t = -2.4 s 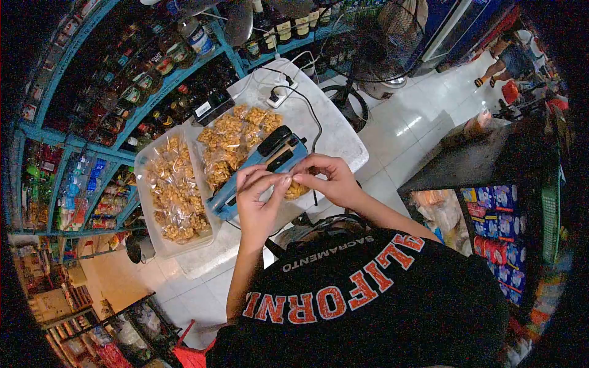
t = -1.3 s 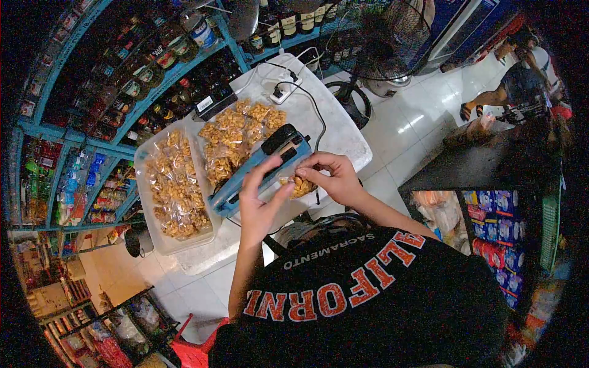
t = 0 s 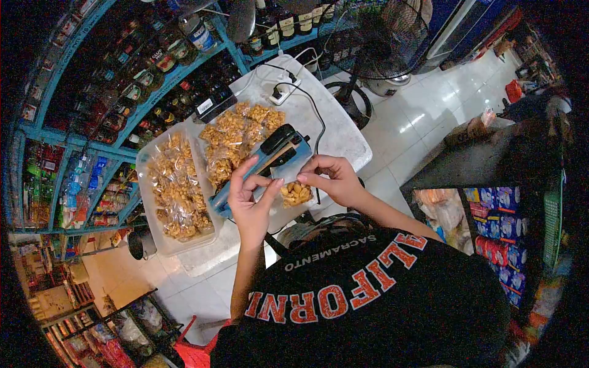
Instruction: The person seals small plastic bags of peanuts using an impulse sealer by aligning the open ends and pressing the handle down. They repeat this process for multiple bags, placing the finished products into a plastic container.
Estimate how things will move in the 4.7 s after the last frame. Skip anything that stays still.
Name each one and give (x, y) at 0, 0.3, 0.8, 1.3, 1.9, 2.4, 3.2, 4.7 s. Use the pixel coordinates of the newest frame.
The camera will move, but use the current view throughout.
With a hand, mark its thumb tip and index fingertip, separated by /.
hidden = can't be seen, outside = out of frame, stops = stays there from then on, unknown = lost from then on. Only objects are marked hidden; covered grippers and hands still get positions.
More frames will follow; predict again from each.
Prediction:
small clear bag of peanuts: (294, 191) (301, 192) (301, 193) (298, 192) (294, 173) (284, 169) stops
left hand: (279, 183)/(252, 156) (284, 186)/(277, 176) (288, 190)/(272, 173) (290, 186)/(288, 181) (225, 136)/(224, 134) (257, 153)/(262, 148) (259, 154)/(260, 150) (257, 156)/(258, 153)
right hand: (301, 179)/(301, 180) (305, 179)/(304, 178) (304, 180)/(302, 179) (304, 179)/(300, 179) (295, 161)/(296, 164) (284, 158)/(287, 163) (253, 125)/(258, 113) (274, 134)/(279, 132)

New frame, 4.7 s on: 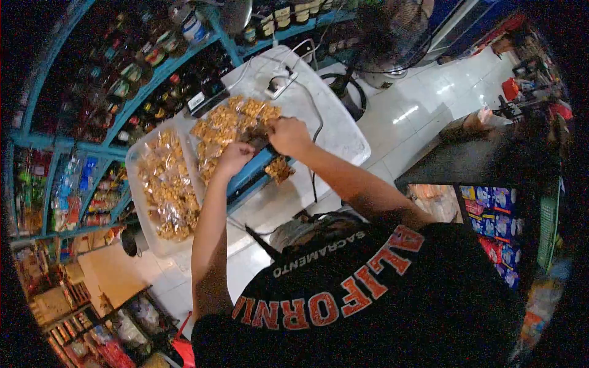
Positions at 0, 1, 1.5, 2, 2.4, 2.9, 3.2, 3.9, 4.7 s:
blue impulse sealer with black handle: (255, 166) (258, 166) (253, 168) (248, 170) (246, 173) stops
left hand: (252, 155)/(253, 151) (286, 115)/(274, 119) (281, 117)/(274, 118) (283, 115)/(272, 116) (283, 114)/(271, 115) (283, 115)/(266, 117) (282, 114)/(268, 117) (283, 115)/(274, 119) (283, 114)/(273, 117)

